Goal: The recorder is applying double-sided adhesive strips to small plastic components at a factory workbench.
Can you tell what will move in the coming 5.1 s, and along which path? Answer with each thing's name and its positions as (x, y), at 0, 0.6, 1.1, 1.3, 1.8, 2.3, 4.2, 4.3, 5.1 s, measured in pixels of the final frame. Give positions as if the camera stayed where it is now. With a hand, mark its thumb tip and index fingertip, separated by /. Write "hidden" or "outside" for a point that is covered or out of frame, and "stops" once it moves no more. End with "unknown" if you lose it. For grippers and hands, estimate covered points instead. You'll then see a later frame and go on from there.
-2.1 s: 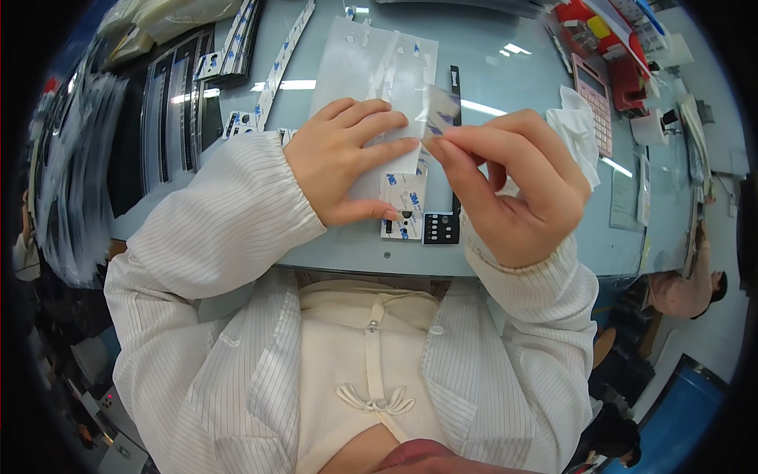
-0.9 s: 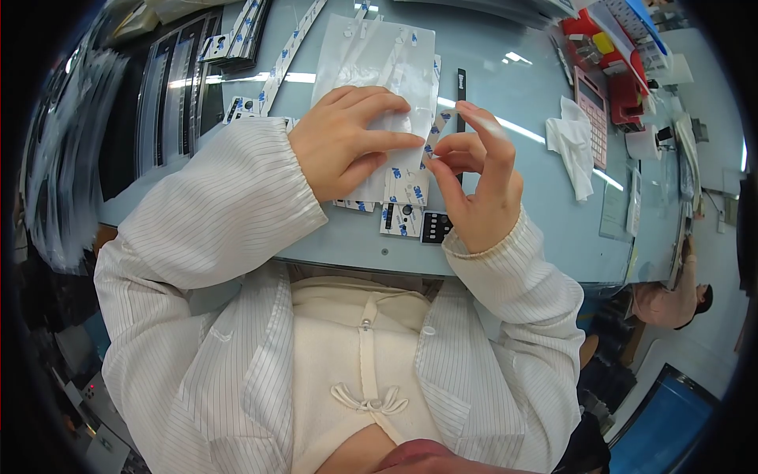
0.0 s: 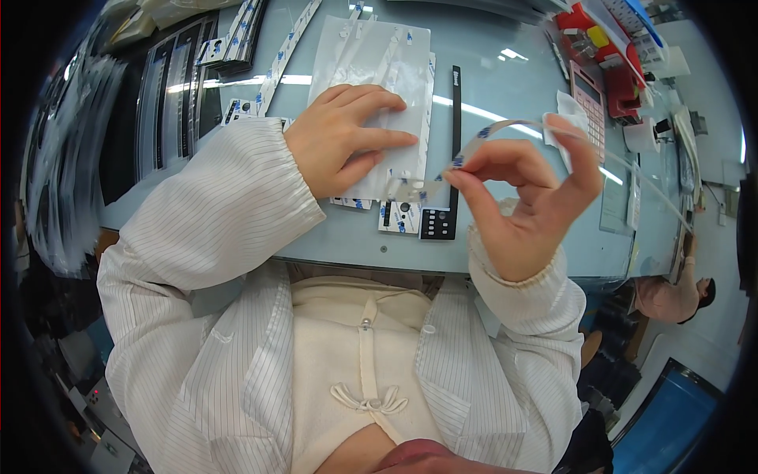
white 3M adhesive strip: (480, 135) (506, 154) (476, 152) (476, 153) (448, 153) stops
black L-shaped plastic panel: (456, 142) (456, 142) (445, 152) (440, 152) stops
translucent backing sheet: (373, 85) (325, 133) stops
left hand: (370, 149)/(406, 141) (351, 242)/(391, 225) (375, 274)/(396, 264) (369, 263)/(387, 250) (343, 267)/(368, 257) stops
right hand: (452, 179)/(541, 113) (499, 179)/(552, 120) (467, 187)/(511, 113) (467, 190)/(511, 116) (441, 200)/(484, 117) (444, 199)/(487, 119) stops

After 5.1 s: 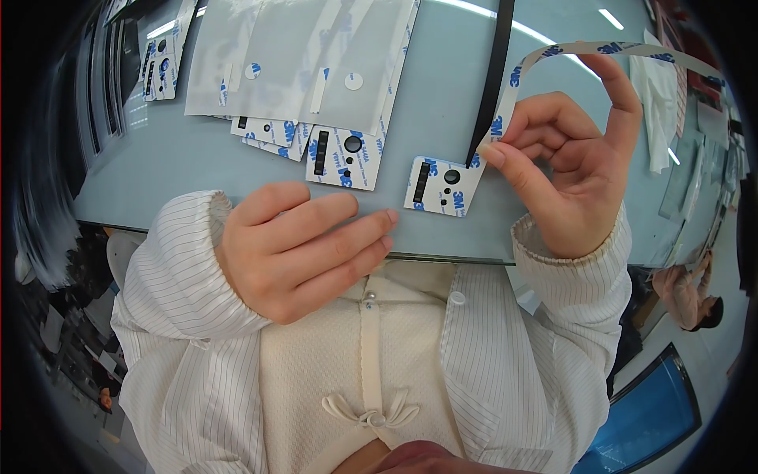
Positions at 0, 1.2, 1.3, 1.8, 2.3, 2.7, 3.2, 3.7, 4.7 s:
white 3M adhesive strip: (510, 90) (509, 86) (513, 84) (520, 91) (527, 73) (533, 64) (536, 64) (535, 67) (516, 55)
black L-shaped plastic panel: (491, 85) (491, 85) (491, 85) (496, 70) (499, 64) (505, 58) (509, 56) (519, 39) hidden
left hand: (346, 245)/(365, 234) (364, 233)/(397, 220) (369, 235)/(400, 222) (403, 263)/(444, 218) (398, 272)/(442, 223) (406, 286)/(450, 236) (406, 291)/(450, 241) (411, 291)/(457, 243) (400, 286)/(454, 233)
right hand: (500, 150)/(575, 46) (497, 153)/(580, 50) (497, 154)/(587, 53) (503, 145)/(603, 69) (496, 111)/(542, 25) (490, 119)/(538, 34) (495, 123)/(546, 38) (517, 80)/(545, 50) (534, 62)/(547, 28)

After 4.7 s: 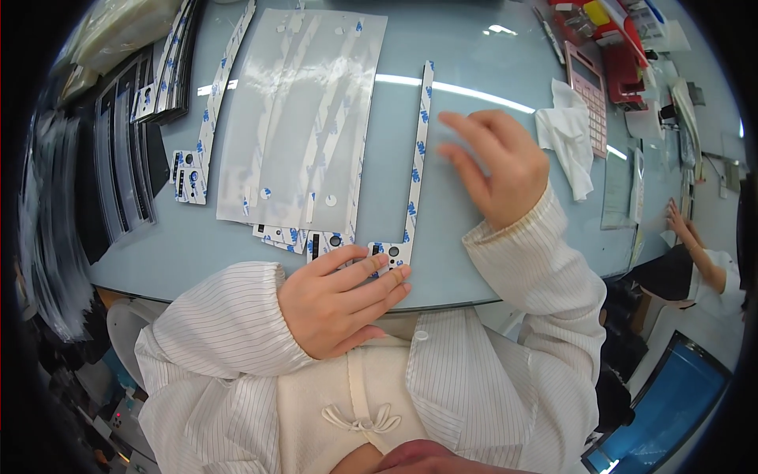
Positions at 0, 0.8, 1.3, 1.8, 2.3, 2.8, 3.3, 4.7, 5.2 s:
white 3M adhesive strip: (419, 160) (415, 172) (418, 171) (431, 171) (441, 180) (434, 137) stops
translucent backing sheet: (303, 118) (303, 118) (303, 118) (303, 118) (296, 100) (304, 101) (354, 146) (518, 327) hidden
left hand: (374, 329)/(405, 285) (365, 324)/(395, 281) (366, 325)/(395, 280) (355, 315)/(381, 273) (281, 238)/(300, 192) (265, 213)/(279, 195) (342, 281)/(343, 256) (250, 194)/(248, 200) (252, 201)/(237, 206)
right hand: (444, 150)/(449, 122) (434, 109)/(431, 76) (419, 98)/(419, 58) (385, 270)/(390, 221) (353, 251)/(364, 209) (341, 216)/(355, 162) (397, 204)/(381, 164) (509, 328)/(500, 321) (621, 296)/(622, 285)

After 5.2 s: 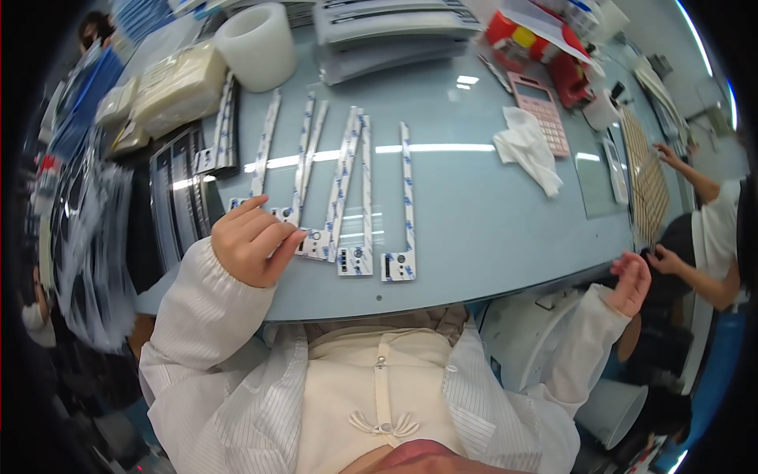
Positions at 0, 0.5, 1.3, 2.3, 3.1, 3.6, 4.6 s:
white 3M adhesive strip: (409, 201) (408, 193) (367, 193) (364, 190) (374, 231) hidden hidden
bunch of adhesive-backed L-shaped panels: (338, 201) (338, 201) (338, 201) (338, 201) (338, 201) (338, 193) (383, 248)
pair of adhesive-backed L-shaped panels: (262, 160) (267, 177) (252, 206) (250, 208) (257, 235) (243, 251) (291, 199)
left hand: (295, 231)/(285, 234) (269, 253)/(268, 206) (248, 276)/(244, 228) (260, 282)/(248, 240) (276, 324)/(267, 291) (228, 306)/(230, 279) (299, 297)/(299, 244)
right hand: (626, 268)/(625, 260) (411, 285)/(403, 250) (374, 290)/(353, 255) (378, 280)/(361, 238) (400, 320)/(385, 295) (349, 251)/(315, 220) (400, 328)/(376, 316)

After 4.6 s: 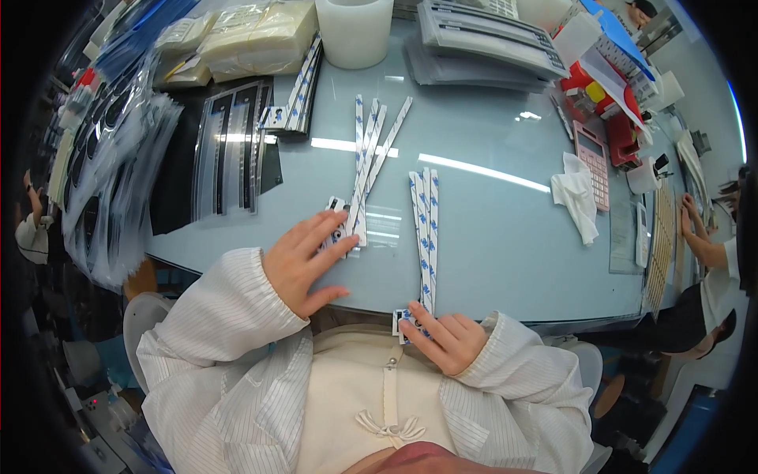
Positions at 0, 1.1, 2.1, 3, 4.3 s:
bunch of adhesive-backed L-shaped panels: (426, 255) (372, 180) (369, 193) (369, 202) (422, 209)
left hand: (335, 282)/(354, 230) (336, 256)/(352, 159) (337, 280)/(363, 192) (356, 275)/(363, 209) (371, 228)/(395, 178)
right hand: (426, 335)/(410, 319) (362, 251)/(347, 204) (366, 279)/(346, 227) (398, 254)/(403, 231) (447, 215)/(444, 199)

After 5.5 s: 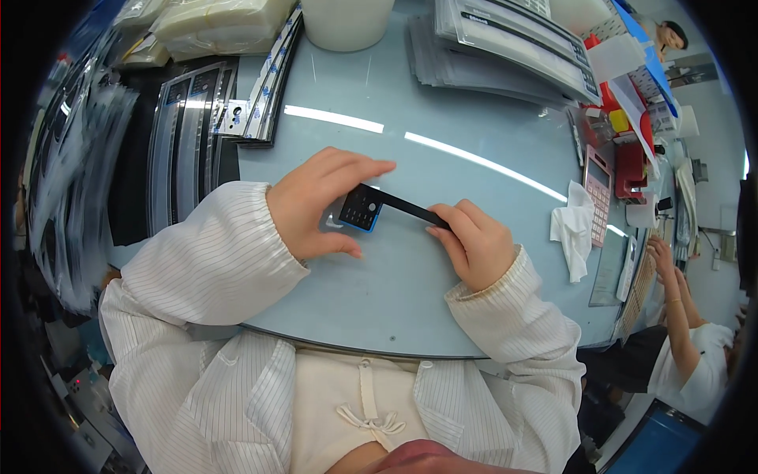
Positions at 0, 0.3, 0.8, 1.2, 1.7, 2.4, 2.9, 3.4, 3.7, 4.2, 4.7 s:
bunch of adhesive-backed L-shaped panels: (409, 209) (412, 211) (420, 210) (424, 213) (430, 214) (427, 215) (429, 216) (435, 221) stops
left hand: (356, 232)/(389, 155) (352, 237)/(393, 176) (359, 224)/(389, 169) (342, 177)/(309, 190) outside outside outside unknown
right hand: (436, 230)/(437, 211) (443, 230)/(448, 210) (445, 229)/(459, 209) (442, 238)/(476, 262) (446, 229)/(466, 250) (464, 228)/(480, 249) (466, 226)/(486, 249) (531, 60)/(548, 59) outside outside (594, 39)/(588, 35)

